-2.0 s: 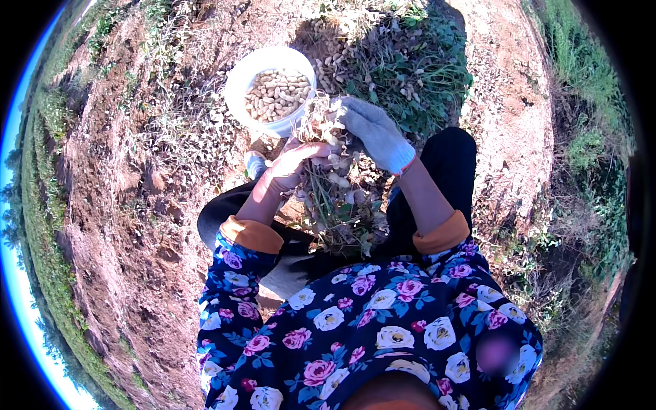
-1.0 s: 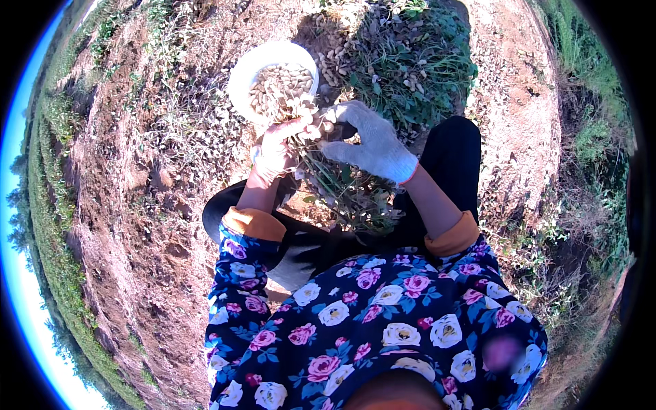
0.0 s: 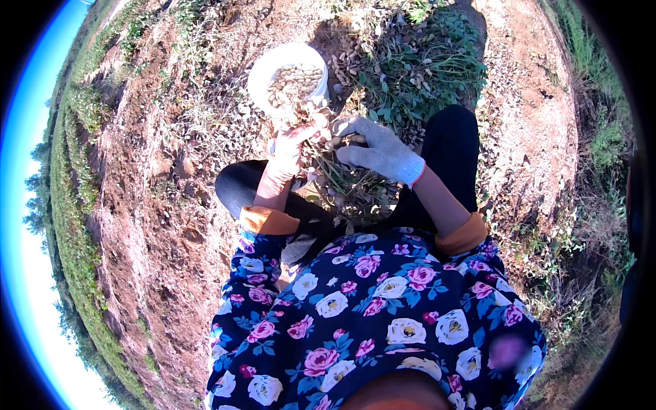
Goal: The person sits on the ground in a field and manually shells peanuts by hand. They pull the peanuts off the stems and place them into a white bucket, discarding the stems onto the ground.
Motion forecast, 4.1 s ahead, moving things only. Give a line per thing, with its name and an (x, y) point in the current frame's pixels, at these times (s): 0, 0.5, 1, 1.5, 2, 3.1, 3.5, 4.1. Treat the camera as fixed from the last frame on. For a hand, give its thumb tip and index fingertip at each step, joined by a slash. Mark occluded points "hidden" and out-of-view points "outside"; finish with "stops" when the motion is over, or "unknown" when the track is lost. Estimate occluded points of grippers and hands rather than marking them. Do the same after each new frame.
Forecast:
peanut plant with dry leaves and dense pods: (324, 162) (339, 155) (344, 160) (326, 172) (331, 174) (334, 173) (335, 156) (580, 145)
left hand: (314, 122)/(322, 116) (356, 152)/(335, 119) (359, 149)/(342, 135) (347, 158)/(342, 149) (351, 160)/(346, 149) (360, 161)/(358, 152) (347, 137)/(332, 136) (249, 118)/(252, 118)
right hand: (343, 148)/(343, 137) (360, 143)/(365, 130) (361, 143)/(363, 131) (350, 146)/(348, 134) (354, 134)/(362, 134) (307, 55)/(313, 49) (356, 185)/(359, 144) (583, 183)/(578, 179)

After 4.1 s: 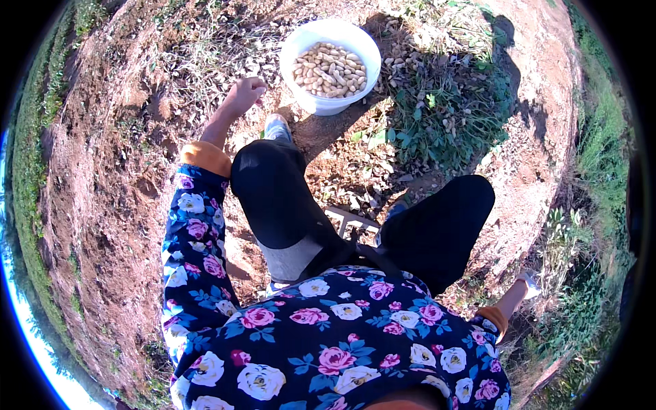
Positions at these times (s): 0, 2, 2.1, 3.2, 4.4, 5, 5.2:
peanut plant with long green stems: hidden (404, 137) (403, 137) (367, 152) (358, 198) (358, 202) (360, 196)
left hand: (264, 89)/(266, 89) (288, 114)/(286, 114) (284, 115)/(282, 116) (362, 133)/(369, 124) (371, 163)/(370, 168) (366, 159)/(366, 171) (351, 140)/(359, 151)
right hand: (544, 276)/(540, 270) (432, 140)/(437, 131) (430, 141)/(435, 132) (393, 216)/(393, 200) (376, 138)/(371, 136) (412, 150)/(410, 158) (405, 95)/(403, 97)

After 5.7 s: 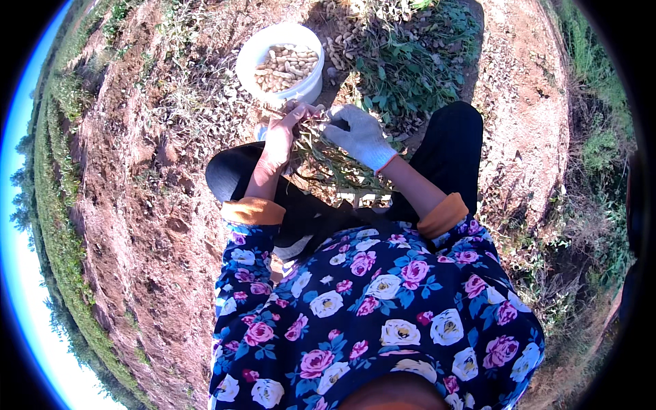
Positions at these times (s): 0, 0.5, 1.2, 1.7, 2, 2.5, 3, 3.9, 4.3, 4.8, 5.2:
peanut plant with long green stems: (326, 152) (330, 158) (334, 157) (334, 160) (337, 162) (339, 156) (322, 151) (328, 149) (337, 144) (324, 125) (331, 104)
left hand: (305, 106)/(311, 114) (328, 127)/(332, 123) (337, 136)/(337, 132) (340, 135)/(338, 131) (340, 139)/(340, 135) (317, 122)/(318, 119) (301, 112)/(303, 105) (314, 118)/(318, 115) (307, 121)/(313, 120) (311, 100)/(309, 99) (312, 100)/(315, 100)
right hand: (328, 128)/(336, 119) (356, 92)/(354, 102) (336, 117)/(335, 130) (337, 108)/(339, 118) (346, 100)/(356, 103) (369, 101)/(370, 107) (333, 116)/(333, 125) (334, 115)/(332, 125) (386, 99)/(384, 104) (336, 113)/(336, 104) (342, 119)/(349, 104)

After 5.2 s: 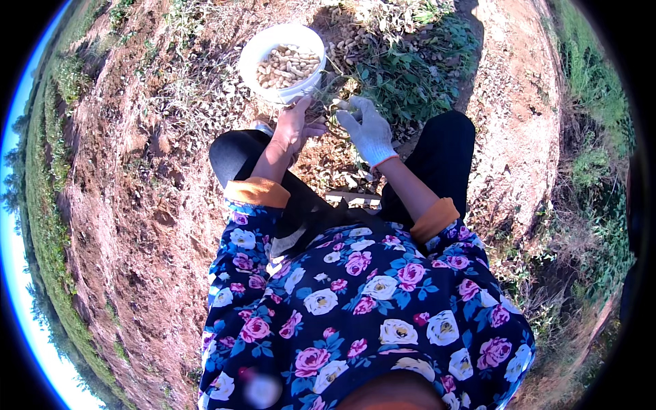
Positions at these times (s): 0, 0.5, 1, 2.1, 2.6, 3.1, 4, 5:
peanut plant with long green stems: (330, 105) (343, 119) (338, 112) (332, 140) (492, 77) hidden hidden hidden
leafy peanut plant with large pods: hidden hidden hidden hidden hidden hidden (376, 51) (331, 130)
left hand: (312, 99)/(314, 100) (328, 110)/(320, 107) (318, 105)/(314, 103) (336, 113)/(331, 107) (262, 41)/(268, 35) (348, 52)/(353, 53) (369, 59)/(356, 67) (339, 88)/(339, 74)
right hand: (340, 119)/(348, 106) (321, 154)/(324, 150) (329, 128)/(346, 124) (342, 141)/(348, 97) (542, 134)/(537, 130) (508, 128)/(509, 127) (391, 75)/(389, 72) (327, 149)/(337, 117)

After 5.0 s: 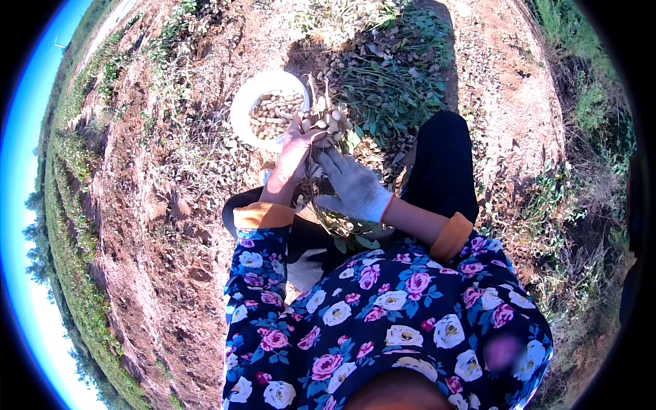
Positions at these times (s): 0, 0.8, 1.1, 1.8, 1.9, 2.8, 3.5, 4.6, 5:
leafy peanut plant with large pods: (324, 169) (322, 183) (323, 179) (325, 178) (322, 181) (293, 189) (291, 183) (305, 187) (307, 190)
left hand: (319, 128)/(316, 113) (314, 147)/(325, 139) (312, 135)/(318, 128) (300, 133)/(301, 127) (299, 135)/(301, 130) (278, 135)/(287, 125) (281, 131)/(294, 124) (290, 129)/(305, 134) (294, 126)/(310, 132)
right hand: (324, 187)/(325, 156) (365, 105)/(329, 112) (329, 131)/(333, 111) (316, 112)/(314, 125) (314, 116)/(310, 127) (345, 127)/(340, 135) (289, 112)/(288, 112) (308, 119)/(298, 120) (311, 132)/(304, 122)

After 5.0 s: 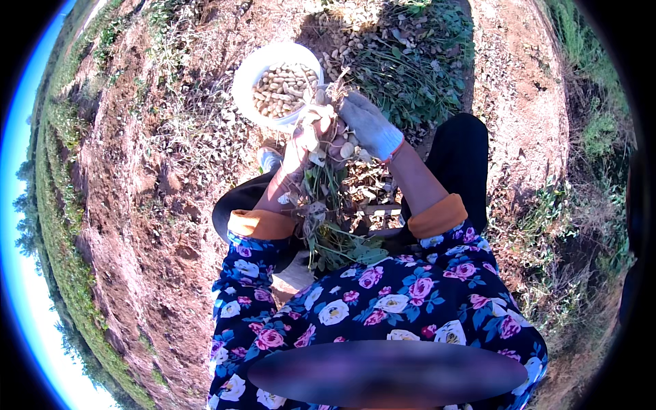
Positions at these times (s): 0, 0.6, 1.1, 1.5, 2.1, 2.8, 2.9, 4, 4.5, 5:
left hand: (320, 112)/(337, 120) (332, 118)/(345, 118) (338, 121)/(346, 120) (342, 121)/(347, 117) (285, 106)/(316, 102) (313, 117)/(333, 124) (315, 115)/(334, 122) (313, 113)/(316, 104) (326, 114)/(327, 108) (330, 115)/(318, 116)
right hand: (334, 118)/(326, 105) (339, 92)/(335, 86) (347, 91)/(344, 101) (363, 91)/(365, 101) (339, 94)/(319, 115) (361, 123)/(340, 116) (353, 127)/(339, 116) (341, 79)/(343, 75) (363, 96)/(358, 96) (331, 204)/(341, 204)

